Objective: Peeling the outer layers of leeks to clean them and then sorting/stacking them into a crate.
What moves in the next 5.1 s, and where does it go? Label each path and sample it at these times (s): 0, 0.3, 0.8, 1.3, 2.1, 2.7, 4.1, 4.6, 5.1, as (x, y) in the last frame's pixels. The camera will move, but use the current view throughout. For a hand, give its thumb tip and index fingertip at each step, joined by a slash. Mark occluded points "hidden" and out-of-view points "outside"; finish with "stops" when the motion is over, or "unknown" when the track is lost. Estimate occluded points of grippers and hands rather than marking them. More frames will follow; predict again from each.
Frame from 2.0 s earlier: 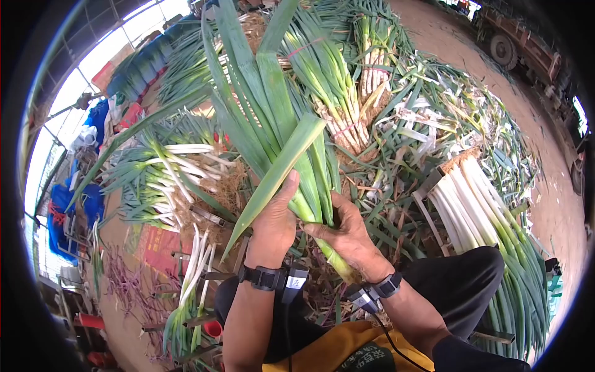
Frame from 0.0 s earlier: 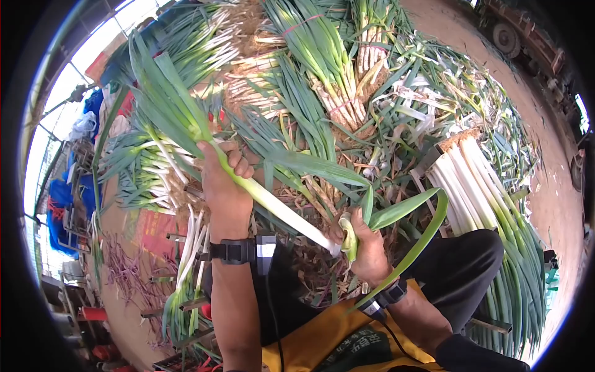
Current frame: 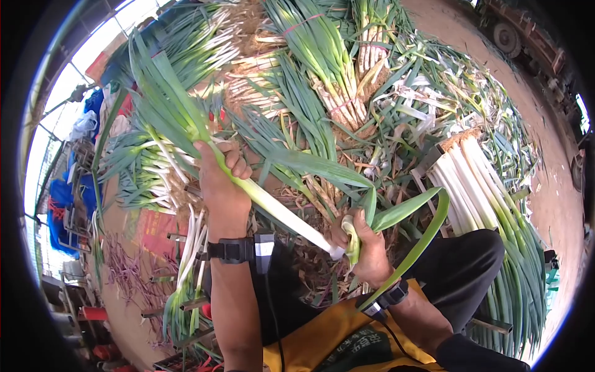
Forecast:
leek with thick green leaves: (210, 149) (209, 152) (207, 144) (185, 160) (219, 158) (247, 161) (243, 171) (250, 169) (251, 168)
long outer leek leaves with sheath: (366, 201) (383, 267) (340, 285) (439, 118) hidden hidden hidden hidden hidden
left hand: (195, 140)/(225, 145) (185, 141)/(217, 153) (184, 130)/(218, 147) (155, 145)/(195, 161) (185, 143)/(230, 174) (210, 148)/(257, 180) (206, 140)/(259, 162) (213, 138)/(263, 164) (212, 140)/(265, 163)
right hand: (361, 211)/(347, 229) (369, 284)/(369, 289) (342, 290)/(341, 283) (469, 114)/(460, 104) (288, 231)/(286, 212) (306, 224)/(310, 221) (307, 258)/(315, 242) (312, 265)/(315, 251) (308, 255)/(316, 241)

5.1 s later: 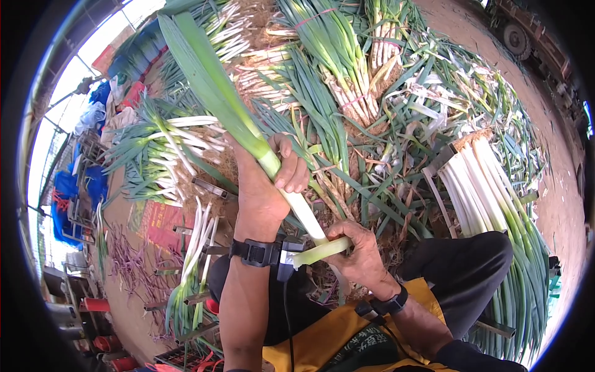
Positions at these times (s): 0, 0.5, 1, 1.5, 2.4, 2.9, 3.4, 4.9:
leek with thick green leaves: (268, 161) (267, 159) (268, 158) (222, 150) (211, 167) (217, 159) (224, 155) (211, 163)
leek with long white stalk: (316, 177) (316, 177) (316, 177) (316, 177) (312, 171) (313, 135) (286, 162) (279, 176)
short pale leek peel: (322, 251) (321, 249) (331, 289) (338, 288) hidden hidden hidden hidden
dry tan leek leaf: hidden hidden hidden hidden hidden (314, 148) (261, 117) (239, 141)
left hand: (228, 130)/(284, 156) (225, 130)/(282, 155) (228, 130)/(282, 155) (185, 130)/(229, 143) (222, 148)/(219, 152) (230, 144)/(227, 148) (237, 138)/(238, 135) (230, 145)/(219, 151)
right hand: (322, 252)/(331, 237) (324, 249)/(333, 235) (337, 267)/(339, 263) (347, 286)/(345, 279) (349, 232)/(353, 224) (343, 208)/(346, 203) (357, 280)/(358, 259) (399, 231)/(406, 221)

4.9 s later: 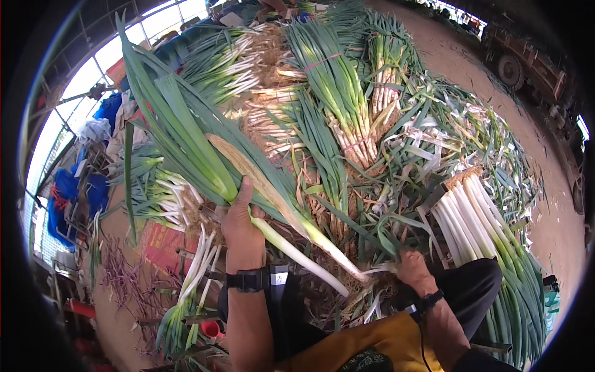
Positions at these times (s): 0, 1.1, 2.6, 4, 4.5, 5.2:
leek with thick green leaves: (229, 195) (245, 203) (270, 200) (273, 201) (249, 205) (200, 205)
leek with long white stalk: (288, 212) (293, 216) (311, 221) (308, 229) (283, 217) (237, 204)
dry tan leek leaf: (256, 179) (303, 212) hidden hidden hidden hidden
single green leek leaf with peel: hidden hidden hidden (315, 194) (364, 204) (355, 244)
left hand: (248, 181)/(236, 185) (265, 183)/(255, 184) (297, 193)/(290, 187) (296, 194)/(287, 184) (273, 193)/(263, 187) (222, 186)/(205, 186)
right hand: (393, 265)/(400, 255) (332, 263)/(337, 260) (314, 240)/(310, 225) (324, 266)/(322, 252) (347, 261)/(343, 258) (368, 276)/(370, 278)

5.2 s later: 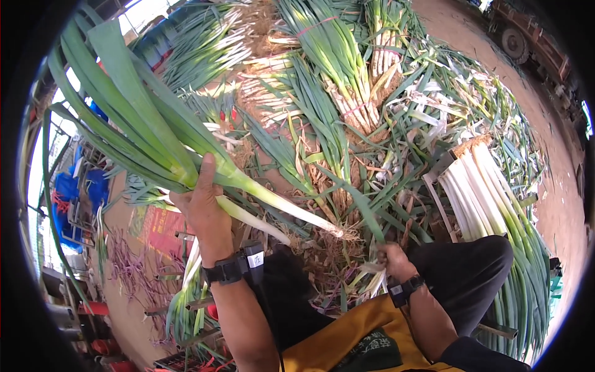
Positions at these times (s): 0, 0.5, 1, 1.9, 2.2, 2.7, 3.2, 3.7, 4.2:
leek with thick green leaves: (189, 179) (226, 168) (234, 164) (249, 168) (282, 169) (300, 169) (309, 170) (298, 165) (287, 176)
leek with long white stalk: (232, 175) (277, 175) (285, 180) (298, 186) (324, 185) (341, 197) (350, 196) (346, 158) (324, 183)
single green leek leaf with peel: (364, 212) (323, 224) (331, 228) (331, 225) (347, 231) (360, 230) (369, 218) (401, 190) (380, 165)
left hand: (211, 156)/(194, 158) (254, 152)/(238, 139) (260, 153)/(252, 139) (283, 162)/(271, 142) (310, 165)/(298, 145) (327, 171)/(324, 158) (332, 171)/(333, 160) (323, 159)/(331, 143) (321, 165)/(316, 153)
right hand: (378, 247)/(379, 250) (329, 252)/(327, 241) (338, 262)/(333, 255) (338, 250)/(337, 241) (347, 250)/(350, 247) (359, 250)/(353, 250) (362, 240)/(358, 241) (379, 214)/(375, 216) (360, 211)/(356, 205)

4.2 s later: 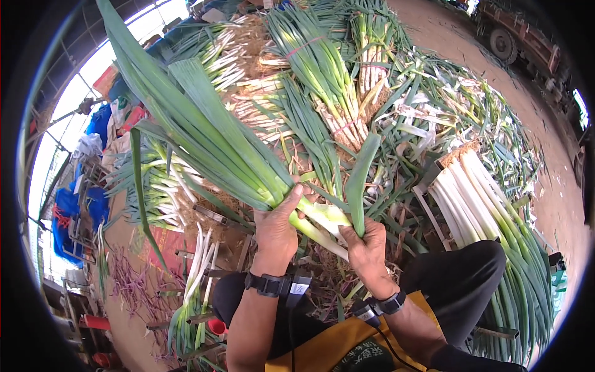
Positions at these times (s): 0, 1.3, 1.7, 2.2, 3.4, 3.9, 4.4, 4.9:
leek with thick green leaves: (270, 201) (166, 196) (176, 197) (181, 196) (206, 187) (221, 185) (225, 184) (231, 186)
leek with long white stalk: (305, 205) (200, 195) (206, 196) (211, 199) (232, 190) (248, 188) (252, 187) (258, 185)
single green leek leaf with peel: (359, 184) (370, 219) (368, 176) (340, 227) (427, 127) hidden hidden hidden
left hand: (300, 189)/(296, 178) (187, 183)/(186, 180) (198, 180)/(189, 176) (206, 183)/(196, 177) (233, 172)/(221, 168) (243, 170)/(230, 165) (250, 172)/(230, 164) (252, 174)/(243, 165)
right hand: (342, 229)/(339, 224) (383, 249)/(381, 253) (335, 246)/(332, 233) (344, 259)/(345, 256) (461, 97)/(477, 89) (344, 246)/(343, 244) (341, 262)/(331, 263) (324, 255)/(332, 242)

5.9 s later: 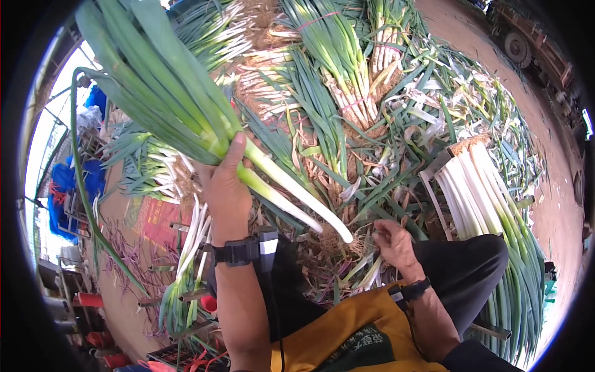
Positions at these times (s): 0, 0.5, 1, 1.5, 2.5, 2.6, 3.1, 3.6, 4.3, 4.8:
leek with thick green leaves: (218, 152) (230, 159) (222, 170) (208, 173) (214, 166) (224, 167) (344, 159) (398, 190) (395, 194) (384, 183)
leek with long white stalk: (249, 150) (265, 152) (245, 158) (230, 162) (235, 147) (247, 147) (344, 137) (402, 184) (381, 181) (393, 181)
left hand: (242, 135)/(227, 127) (258, 157)/(247, 138) (227, 150)/(231, 139) (223, 170)/(207, 145) (221, 157)/(205, 139) (233, 152)/(217, 136) (310, 151)/(343, 151) (391, 209)/(386, 200) (387, 203)/(377, 208) (390, 198)/(381, 191)
right hand: (375, 238)/(377, 225) (354, 241)/(355, 235) (370, 235)/(365, 246) (396, 218)/(397, 218) (312, 265)/(311, 246) (311, 218)/(303, 204) (428, 144)/(404, 133) (419, 166)/(412, 156) (414, 153)/(393, 155) (392, 178)/(413, 154)

